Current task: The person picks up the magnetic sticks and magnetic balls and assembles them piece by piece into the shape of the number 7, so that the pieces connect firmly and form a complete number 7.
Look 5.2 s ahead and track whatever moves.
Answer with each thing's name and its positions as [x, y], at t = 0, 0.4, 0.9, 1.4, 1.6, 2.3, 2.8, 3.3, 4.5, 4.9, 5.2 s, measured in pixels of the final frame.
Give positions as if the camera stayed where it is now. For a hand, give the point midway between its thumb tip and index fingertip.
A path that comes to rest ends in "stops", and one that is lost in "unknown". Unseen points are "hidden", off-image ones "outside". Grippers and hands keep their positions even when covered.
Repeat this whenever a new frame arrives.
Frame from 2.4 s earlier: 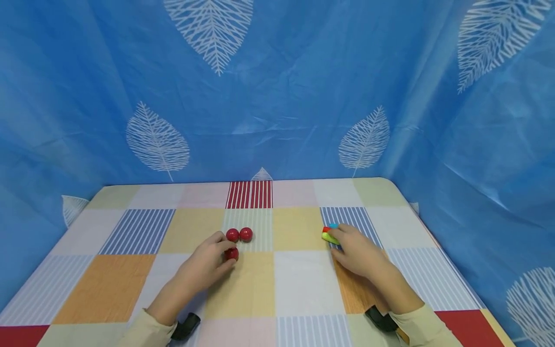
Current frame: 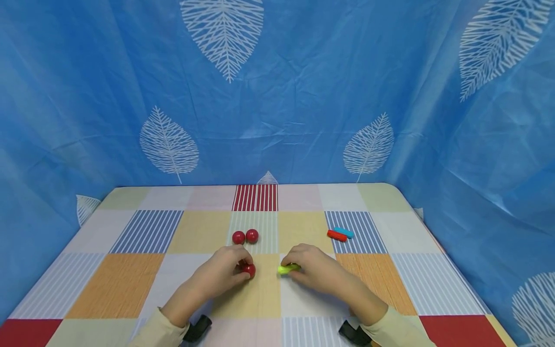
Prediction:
red magnetic ball: [251, 236] [251, 236] [251, 236] [251, 236] [251, 236] [261, 239] [279, 247] [289, 257] [293, 268] [289, 269] [285, 270]
yellow-green magnetic stick: [287, 269] [274, 271] [265, 273] stops
right hand: [287, 272] [274, 275] [267, 276] [265, 257] [263, 242] [261, 244] [279, 252] [289, 261] [293, 272] [289, 272] [285, 274]

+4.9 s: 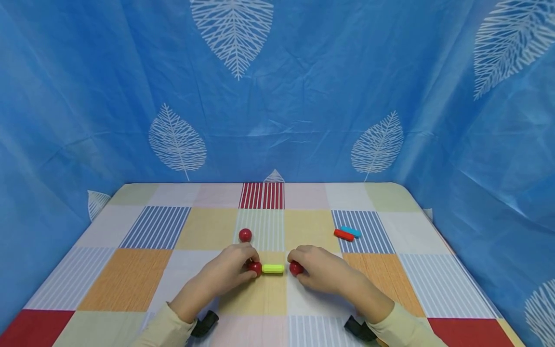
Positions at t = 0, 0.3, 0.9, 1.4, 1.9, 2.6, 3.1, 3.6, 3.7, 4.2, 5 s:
red magnetic stick: [343, 235] [343, 235] [343, 235] [341, 234] [338, 234] [339, 242] [333, 250] [327, 256] [326, 257] [315, 270] [304, 289]
right hand: [296, 271] [292, 273] [294, 260] [334, 233] [344, 238] [344, 245] [337, 253] [330, 260] [328, 262] [319, 274] [303, 289]

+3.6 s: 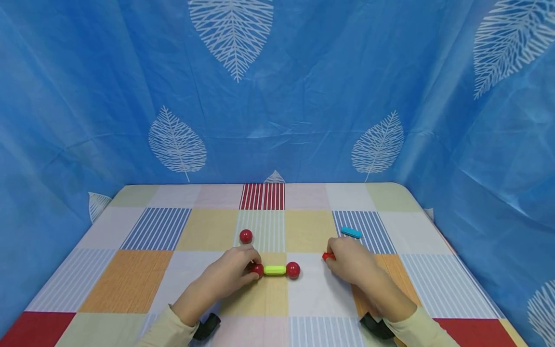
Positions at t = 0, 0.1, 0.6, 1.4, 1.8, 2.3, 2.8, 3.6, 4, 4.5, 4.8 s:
red magnetic stick: [328, 256] [326, 257] [316, 271] [304, 291] [297, 295] [293, 292] [292, 290] [291, 295] stops
right hand: [331, 261] [329, 263] [319, 275] [304, 290] [299, 295] [296, 291] [296, 288] [306, 284] [322, 254] [346, 228] [351, 227]

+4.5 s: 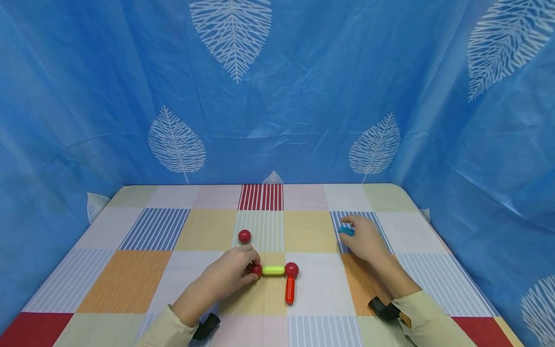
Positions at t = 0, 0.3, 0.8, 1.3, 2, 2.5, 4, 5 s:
blue magnetic stick: [347, 231] [348, 231] [348, 233] [345, 237] [332, 247] [322, 254] [280, 289] [268, 310]
right hand: [344, 228] [349, 227] [349, 234] [346, 239] [332, 249] [322, 259] [280, 294] [267, 315]

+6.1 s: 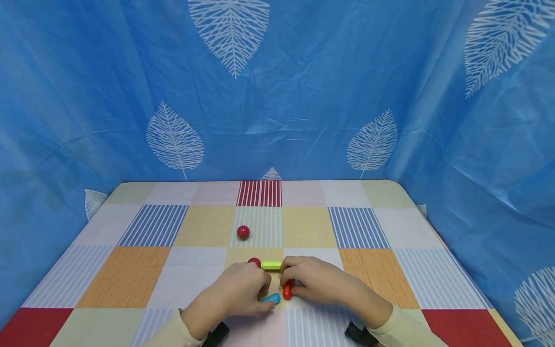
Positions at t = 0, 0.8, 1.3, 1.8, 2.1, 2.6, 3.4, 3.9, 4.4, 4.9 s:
blue magnetic stick: [271, 299] [270, 296] [272, 296] [272, 297] [266, 297] [265, 296] [265, 290] [273, 295] [276, 298] [282, 305]
left hand: [269, 304] [266, 305] [266, 305] [268, 305] [262, 302] [261, 292] [262, 301] [269, 304] [274, 307] [267, 276]

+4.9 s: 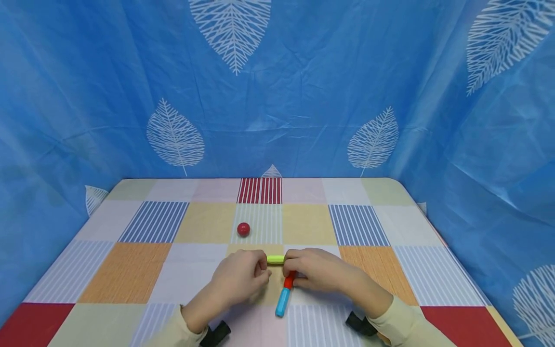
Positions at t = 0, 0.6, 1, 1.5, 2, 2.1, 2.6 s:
red magnetic ball: [244, 229] [244, 229] [243, 231] [240, 246] [244, 273] [248, 278] hidden
left hand: [267, 273] [246, 229] [246, 234] [242, 250] [245, 278] [248, 283] unknown
right hand: [290, 283] [289, 286] [288, 294] [285, 301] stops

